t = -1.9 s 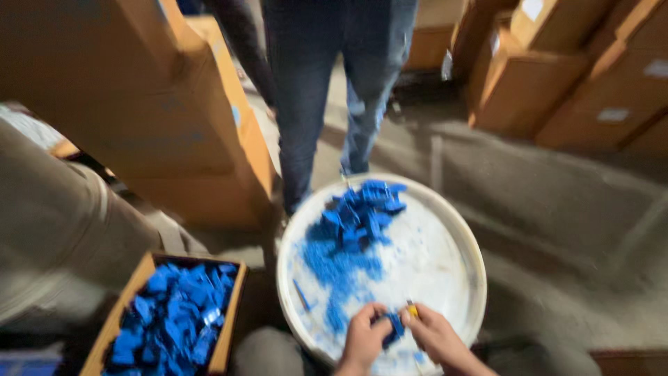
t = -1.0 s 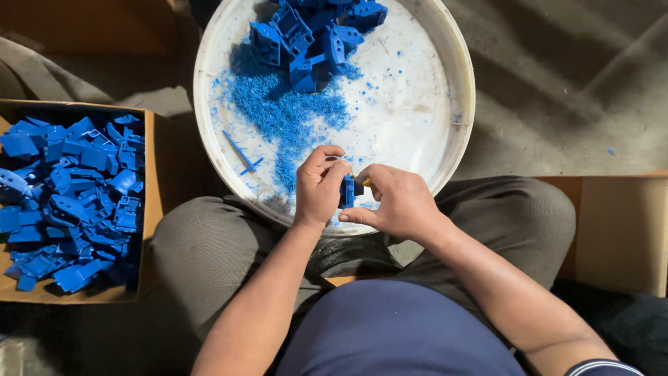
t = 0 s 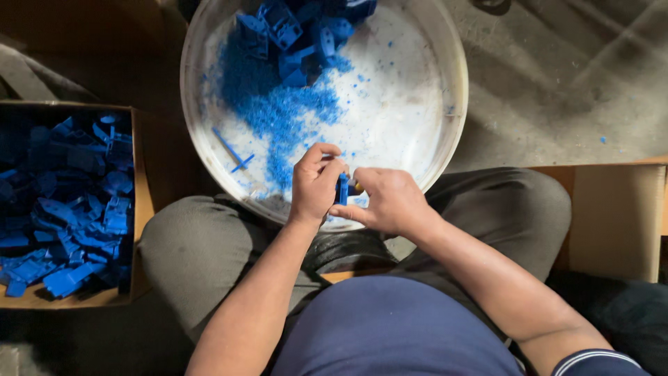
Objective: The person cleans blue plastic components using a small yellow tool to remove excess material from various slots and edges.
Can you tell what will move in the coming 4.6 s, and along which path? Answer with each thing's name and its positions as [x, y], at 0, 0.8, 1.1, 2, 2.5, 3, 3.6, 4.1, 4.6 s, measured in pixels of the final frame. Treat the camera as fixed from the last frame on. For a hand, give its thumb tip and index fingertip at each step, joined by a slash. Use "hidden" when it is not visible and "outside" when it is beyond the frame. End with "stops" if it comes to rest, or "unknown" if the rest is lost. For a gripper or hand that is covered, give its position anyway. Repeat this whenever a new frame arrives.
blue plastic component: [342, 189] [345, 187] [344, 187] [345, 174] [349, 182] [351, 182] [353, 182] [356, 154] [344, 117]
small yellow trimming tool: [359, 186] [361, 194] [360, 194] [377, 170] [368, 173] [368, 176] [367, 183] [376, 160] [389, 136]
left hand: [341, 162]/[341, 156] [341, 162]/[341, 154] [340, 160]/[340, 154] [327, 149]/[343, 157] [340, 152]/[350, 169] [346, 150]/[351, 172] [351, 151]/[353, 169] [349, 135]/[348, 152] [332, 119]/[338, 116]
right hand: [334, 213]/[362, 193] [334, 212]/[363, 201] [334, 211]/[364, 200] [354, 179]/[364, 173] [341, 206]/[369, 178] [341, 210]/[372, 179] [342, 208]/[370, 185] [353, 174]/[370, 173] [355, 157]/[380, 139]

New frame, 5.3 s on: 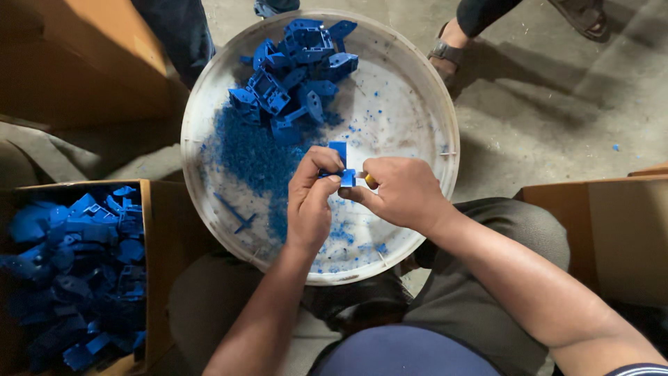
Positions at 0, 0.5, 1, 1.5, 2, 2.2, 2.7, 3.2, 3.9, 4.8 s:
blue plastic component: [342, 170] [339, 172] [328, 185] [327, 186] [329, 187] [330, 186] [326, 183] [335, 187] stops
small yellow trimming tool: [371, 180] [366, 186] [348, 184] [343, 194] [344, 195] [345, 192] [364, 170] [357, 179] [355, 180] [352, 199]
left hand: [334, 183]/[335, 176] [329, 164]/[331, 167] [314, 155]/[324, 161] [314, 153]/[323, 172] [319, 155]/[327, 174] [319, 155]/[327, 175] [317, 155]/[326, 163] [323, 157]/[329, 168] stops
right hand: [341, 196]/[376, 187] [344, 197]/[370, 192] [351, 187]/[343, 180] [342, 197]/[339, 188] [343, 200]/[340, 190] [342, 201]/[339, 188] [361, 176]/[350, 166] [334, 219]/[350, 177] [334, 226]/[352, 183] [332, 222]/[353, 200]

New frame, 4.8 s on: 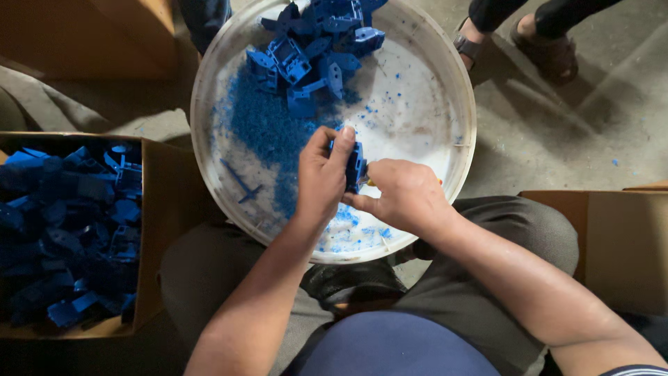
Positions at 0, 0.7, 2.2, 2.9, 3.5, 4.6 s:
blue plastic component: [354, 167] [349, 164] [351, 167] [347, 153] [350, 157] [353, 168]
small yellow trimming tool: [371, 181] hidden [371, 180] [379, 166] [373, 179] hidden
left hand: [348, 132]/[349, 150] [339, 125]/[343, 143] [341, 130]/[344, 150] [311, 129]/[331, 137] [322, 130]/[330, 140] [341, 128]/[343, 150]
right hand: [347, 202]/[370, 182] [358, 208]/[379, 165] [345, 204]/[379, 184] [351, 184]/[377, 179] [350, 184]/[378, 187] [367, 183]/[374, 183]

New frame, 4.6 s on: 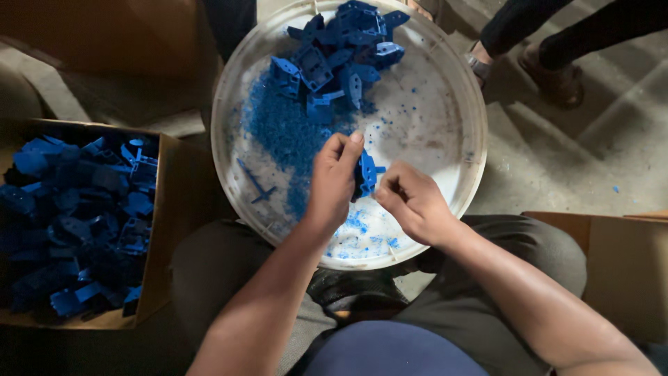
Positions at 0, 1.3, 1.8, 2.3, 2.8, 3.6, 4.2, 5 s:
small yellow trimming tool: hidden [381, 185] [393, 176] [395, 176] [396, 177] [389, 195] [403, 171] [393, 174]
left hand: [357, 134]/[358, 156] [357, 135]/[358, 155] [356, 135]/[358, 146] [354, 135]/[356, 144] [358, 138]/[355, 148] [356, 133]/[355, 157] [365, 146]/[355, 145] [366, 152]/[364, 154]
right hand: [379, 189]/[386, 189] [357, 204]/[378, 186] [367, 199]/[386, 181] [369, 194]/[388, 181] [369, 201]/[392, 179] [368, 205]/[396, 196] [385, 179]/[387, 182] [365, 217]/[391, 178]

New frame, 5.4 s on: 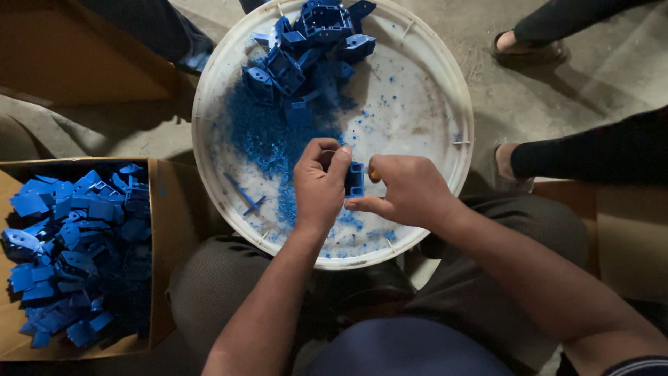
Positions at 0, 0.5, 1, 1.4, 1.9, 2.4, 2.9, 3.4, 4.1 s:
blue plastic component: [354, 179] [354, 177] [351, 175] [352, 179] [353, 179] [354, 173] [354, 168] [355, 167] [350, 163]
left hand: [346, 150]/[345, 154] [345, 148]/[342, 152] [333, 150]/[347, 158] [329, 150]/[344, 165] [333, 149]/[349, 162] [334, 145]/[343, 169] [335, 147]/[340, 172] [337, 147]/[342, 172] [345, 159]/[341, 157]
right hand: [350, 212]/[380, 181] [348, 208]/[381, 191] [365, 181]/[368, 174] [354, 196]/[381, 173] [354, 193]/[379, 170] [357, 189]/[376, 194] [351, 192]/[377, 168] [351, 192]/[378, 186] [354, 188]/[378, 177]

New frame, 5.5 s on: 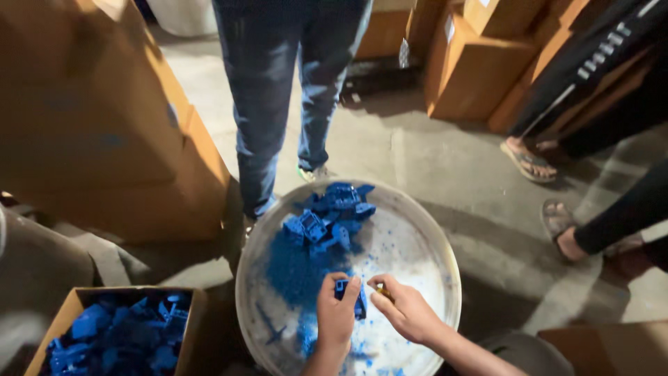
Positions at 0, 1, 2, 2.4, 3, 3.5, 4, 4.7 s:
blue plastic component: [353, 297] [356, 318] [363, 323] [364, 322] [365, 321] [367, 322] [364, 319] [360, 311]
small yellow trimming tool: [383, 290] [381, 312] [380, 321] [379, 330] [380, 323] [382, 322] [379, 330] [384, 320]
left hand: [356, 281]/[351, 283] [352, 296]/[351, 306] [364, 299]/[362, 311] [364, 297]/[362, 310] [365, 296]/[363, 310] [365, 296]/[364, 307] [360, 294]/[359, 308] [341, 295]/[347, 299]
right hand: [374, 301]/[373, 286] [364, 339]/[374, 309] [360, 355]/[381, 321] [359, 352]/[382, 330] [359, 351]/[383, 326] [362, 350]/[383, 323] [360, 350]/[385, 333] [366, 333]/[386, 331]

